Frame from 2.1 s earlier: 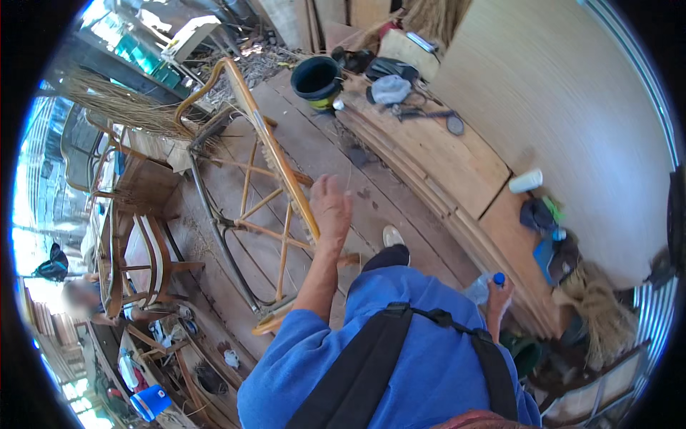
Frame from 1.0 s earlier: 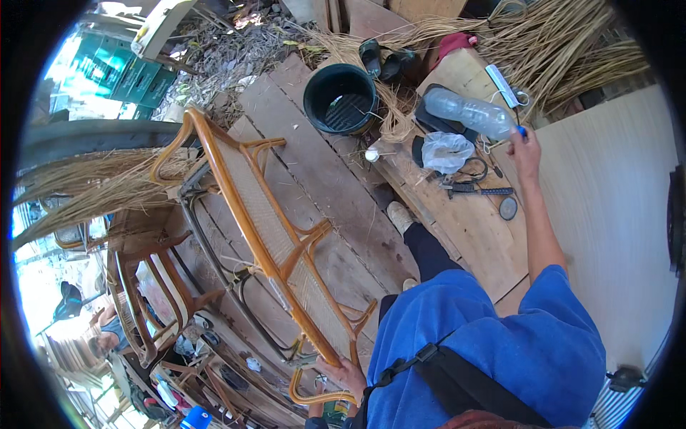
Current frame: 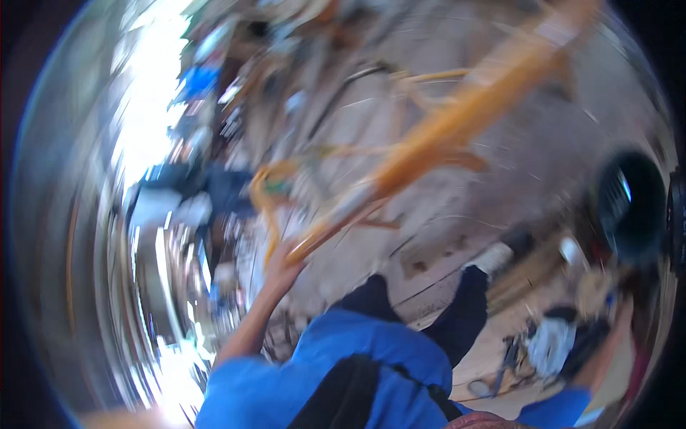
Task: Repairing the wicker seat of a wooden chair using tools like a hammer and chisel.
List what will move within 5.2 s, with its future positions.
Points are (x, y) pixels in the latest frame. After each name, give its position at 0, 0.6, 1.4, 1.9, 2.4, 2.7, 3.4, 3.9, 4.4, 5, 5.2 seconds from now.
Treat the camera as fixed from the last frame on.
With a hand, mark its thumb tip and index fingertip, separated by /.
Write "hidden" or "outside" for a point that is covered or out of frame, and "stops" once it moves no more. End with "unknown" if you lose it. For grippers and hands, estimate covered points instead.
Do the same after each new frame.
rattan bench with woven cane back: (413, 150) (413, 150) (413, 150) (413, 150) (413, 150) (402, 117) (427, 167) (460, 202) (453, 204) (463, 198) (457, 210)
left hand: (304, 262)/(298, 241) (347, 314)/(349, 310) (362, 357)/(374, 360) (388, 314)/(385, 307) (342, 299)/(337, 293) (257, 264)/(250, 257) (298, 312)/(298, 306) (293, 285)/(293, 282) (293, 287)/(298, 287) (337, 290)/(341, 289) (334, 295)/(337, 295)
right hand: (616, 314)/(620, 306) (574, 218)/(596, 190) (451, 256)/(435, 234) (488, 254)/(477, 246) (479, 268)/(502, 246) (492, 291)/(502, 267) (575, 192)/(597, 152) (596, 327)/(621, 299) (591, 307)/(589, 283) (576, 249)/(579, 240) (576, 234)/(579, 229)

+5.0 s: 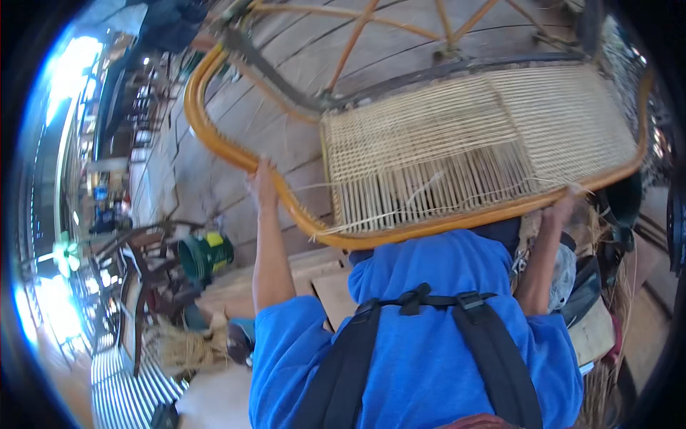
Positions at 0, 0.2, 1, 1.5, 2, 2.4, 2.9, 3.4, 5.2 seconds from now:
rattan bench with woven cane back: (450, 107) (439, 118) (422, 114) (413, 118) (446, 92) stops
large black-handled scissors: hidden hidden (511, 294) (508, 271) (507, 276) (504, 291) (506, 288) (506, 307) (514, 293)
metal cutting pliers: hidden hidden (509, 262) (509, 262) (509, 262) (513, 268) (519, 277) (526, 287) (532, 261)
left hand: (264, 159)/(267, 162) (261, 159)/(263, 163) (258, 171)/(257, 170) (259, 169)/(263, 171) (267, 203)/(262, 197) (367, 229)/(369, 217) (399, 174)/(398, 166) (418, 186)/(415, 175) (524, 271)/(517, 271)
right hand: (572, 184)/(568, 182) (572, 171)/(568, 174) (555, 256)/(550, 258) (509, 276)/(513, 273) (507, 284)/(513, 275) (522, 286)/(529, 280) (517, 289)/(522, 284) (516, 294)/(513, 289) (550, 276)/(538, 262)

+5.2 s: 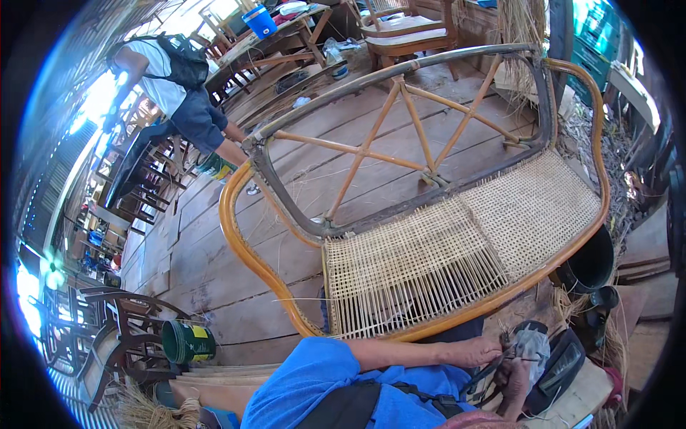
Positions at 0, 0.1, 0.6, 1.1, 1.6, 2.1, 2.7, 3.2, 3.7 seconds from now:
rattan bench with woven cane back: (429, 214) (429, 214) (429, 214) (429, 214) (429, 214) (429, 214) (429, 214) (429, 214) (404, 233)
large black-handled scissors: (489, 375) (490, 377) (481, 389) (527, 393) (457, 355) (370, 335) (361, 338) (363, 338) (476, 380)
left hand: (498, 357)/(492, 359) (493, 360)/(496, 356) (510, 357)/(513, 348) (491, 330)/(492, 327) (377, 302)/(374, 303) (325, 302)/(323, 305) (324, 306)/(322, 307) (323, 306)/(320, 307) (271, 291)/(268, 290)
right hand: (525, 355)/(513, 348) (518, 355)/(512, 355) (492, 364)/(491, 367) (542, 374)/(541, 366) (459, 348)/(452, 340) (346, 315)/(355, 332) (335, 318)/(347, 334) (335, 317)/(352, 333) (473, 383)/(483, 382)

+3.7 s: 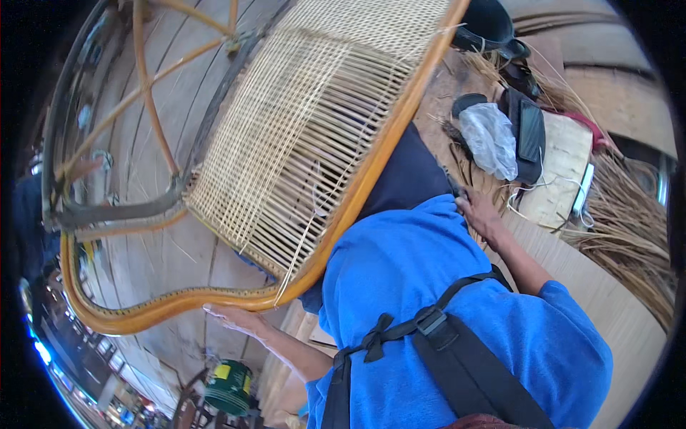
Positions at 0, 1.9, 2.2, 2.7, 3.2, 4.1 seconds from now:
rattan bench with woven cane back: (257, 107) (286, 60) (266, 71) (261, 85) stops
thin white-tipped weaving tool: hidden hidden hidden (255, 227) (256, 272) (256, 252)
left hand: (206, 300)/(206, 296) (196, 255)/(213, 242) (209, 288)/(220, 278) (272, 277)/(268, 268) (268, 271)/(274, 265) (264, 251)/(270, 250)
right hand: (462, 197)/(469, 188) (489, 55)/(484, 52) (502, 81)/(500, 78) (266, 218)/(266, 216) (272, 263)/(274, 265) (263, 224)/(259, 223)

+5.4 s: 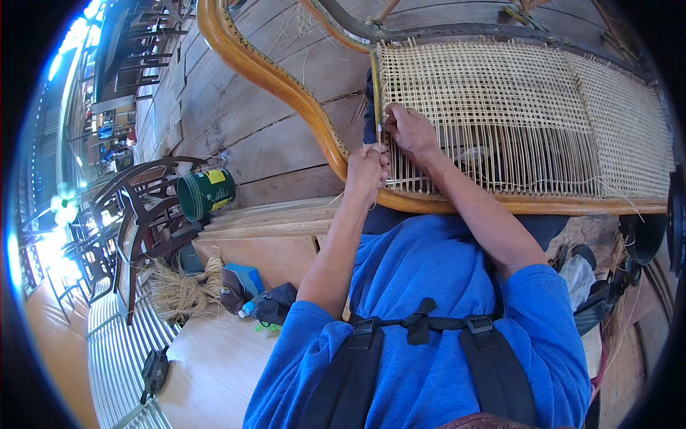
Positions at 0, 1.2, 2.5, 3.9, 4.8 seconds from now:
rattan bench with woven cane back: (509, 86) (509, 86) (509, 86) (481, 92) (481, 88)
thin white-tipped weaving tool: (379, 139) (365, 146) (385, 135) (356, 145) (348, 144)
left hand: (378, 147)/(385, 150) (365, 155)/(370, 159) (384, 145)/(386, 145) (357, 157)/(363, 155) (351, 159)/(358, 157)
right hand: (390, 127)/(391, 113) (396, 127)/(392, 121) (397, 126)/(396, 114) (405, 124)/(397, 117) (413, 132)/(395, 117)

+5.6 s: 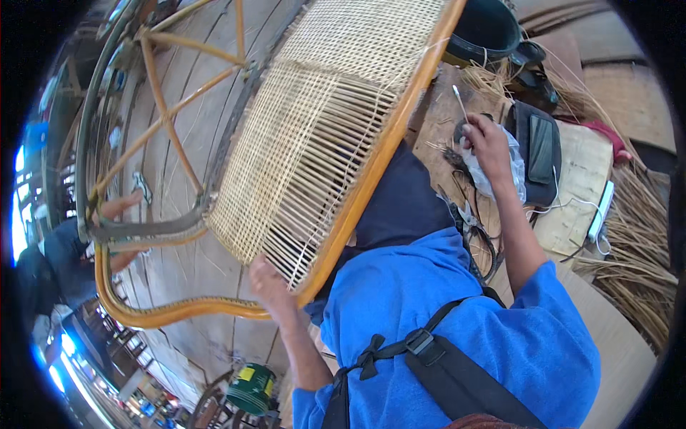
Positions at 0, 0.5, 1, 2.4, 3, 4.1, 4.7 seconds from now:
rattan bench with woven cane back: (263, 123) (266, 131) (269, 135) (247, 135) (244, 167) (249, 165) (233, 209)
thin white-tipped weaving tool: (461, 105) (448, 83) hidden hidden hidden hidden hidden
left hand: (265, 264)/(257, 251) (251, 281)/(253, 282) (258, 273)/(262, 283) (275, 277)/(278, 277) (278, 264)/(285, 266) (263, 271)/(267, 269) (242, 306)/(239, 301)
right hand: (466, 126)/(462, 120) (463, 91)/(468, 93) (481, 206)/(482, 201) (489, 153)/(487, 152) (405, 95)/(405, 86) (261, 250)/(261, 248) (263, 250)/(258, 249)

